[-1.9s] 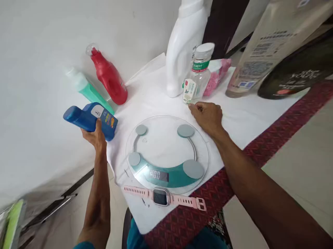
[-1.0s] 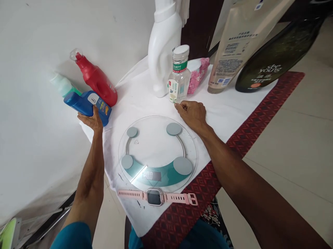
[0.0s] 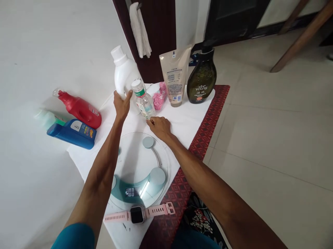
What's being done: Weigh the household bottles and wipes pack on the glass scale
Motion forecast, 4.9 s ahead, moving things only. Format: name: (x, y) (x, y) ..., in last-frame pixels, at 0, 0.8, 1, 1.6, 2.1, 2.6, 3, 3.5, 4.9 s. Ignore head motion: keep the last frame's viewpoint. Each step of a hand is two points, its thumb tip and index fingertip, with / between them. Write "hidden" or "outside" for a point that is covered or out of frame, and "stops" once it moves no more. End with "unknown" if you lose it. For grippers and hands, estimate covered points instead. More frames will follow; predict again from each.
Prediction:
large white detergent jug: (126, 77) (95, 98) (87, 115) (95, 135) (97, 129) (97, 129) (97, 129) (95, 131) (85, 112)
left hand: (129, 91)/(123, 93) (91, 104)/(87, 115) (77, 126)/(73, 143) (88, 161)/(85, 176) (86, 165)/(89, 169) (91, 163)/(89, 178) (72, 170)/(90, 164) (66, 148)/(75, 162) (101, 115)/(86, 112)

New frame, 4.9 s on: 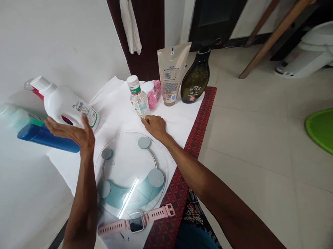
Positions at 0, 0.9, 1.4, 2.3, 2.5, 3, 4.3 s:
clear bottle with white cap and green label: (138, 98) (108, 109) (106, 163) (111, 158) (111, 158) (111, 158) (71, 134)
left hand: (91, 113)/(72, 110) (121, 111)/(107, 104) (119, 173)/(103, 158) (76, 153)/(87, 160) (81, 152)/(89, 163) (97, 174)/(95, 149) (87, 136)/(71, 141)

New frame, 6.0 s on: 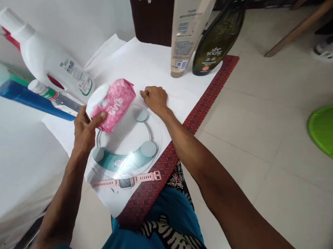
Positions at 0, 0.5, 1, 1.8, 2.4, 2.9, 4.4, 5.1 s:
pink wipes pack: (111, 105) (116, 133) (116, 133) (119, 129) (95, 105) (112, 82) (97, 79) (97, 79)
beige squeeze tube: (187, 31) (187, 31) (187, 31) (187, 31) (187, 31) (187, 31) (168, 17) (91, 107)
left hand: (105, 112)/(96, 109) (78, 141)/(81, 129) (64, 140)/(78, 138) (129, 144)/(104, 116) (81, 107)/(78, 101) (111, 78)/(99, 75) (183, 33)/(164, 30) (122, 125)/(101, 112)

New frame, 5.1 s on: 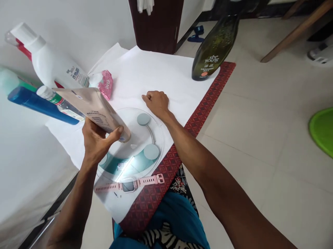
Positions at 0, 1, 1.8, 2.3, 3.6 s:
beige squeeze tube: (96, 111) (94, 115) (94, 115) (100, 111) (63, 98)
left hand: (126, 127)/(105, 115) (80, 133)/(88, 120) (67, 132)/(84, 130) (128, 128)/(102, 118) (96, 108)/(62, 101)

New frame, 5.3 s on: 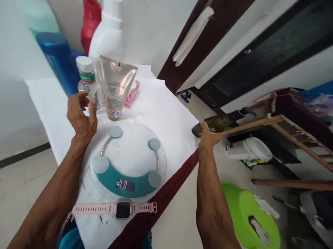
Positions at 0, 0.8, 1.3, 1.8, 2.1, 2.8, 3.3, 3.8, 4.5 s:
dark green pump bottle: (219, 124) (153, 146) (153, 144) (153, 144) (153, 144) (147, 142) (153, 90) (143, 84) (153, 89)
left hand: (93, 101)/(88, 95) (107, 109)/(100, 121) (108, 109)/(104, 121) unknown
right hand: (198, 122)/(217, 124) (128, 159)/(143, 144) (202, 135)/(182, 130) (178, 129)/(173, 136) (177, 128)/(173, 136) (176, 129)/(172, 134) stops

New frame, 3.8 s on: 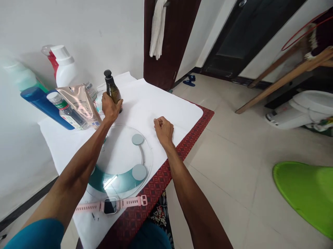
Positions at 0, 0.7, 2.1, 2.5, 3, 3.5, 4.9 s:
clear bottle with white cap and green label: (69, 112) (69, 112) (43, 117) (111, 141) (111, 140) (111, 140) (195, 105)
left hand: (121, 101)/(111, 94) (100, 116)/(78, 102) (65, 123)/(52, 121) (117, 151)/(107, 139) (104, 152)/(100, 133) (58, 128)/(59, 126) (80, 130)/(74, 126)
right hand: (155, 119)/(156, 125) (153, 120)/(155, 125) (154, 120)/(155, 125) (154, 120)/(155, 125) (155, 120)/(155, 125) (153, 119)/(154, 125) (176, 114)/(191, 112)

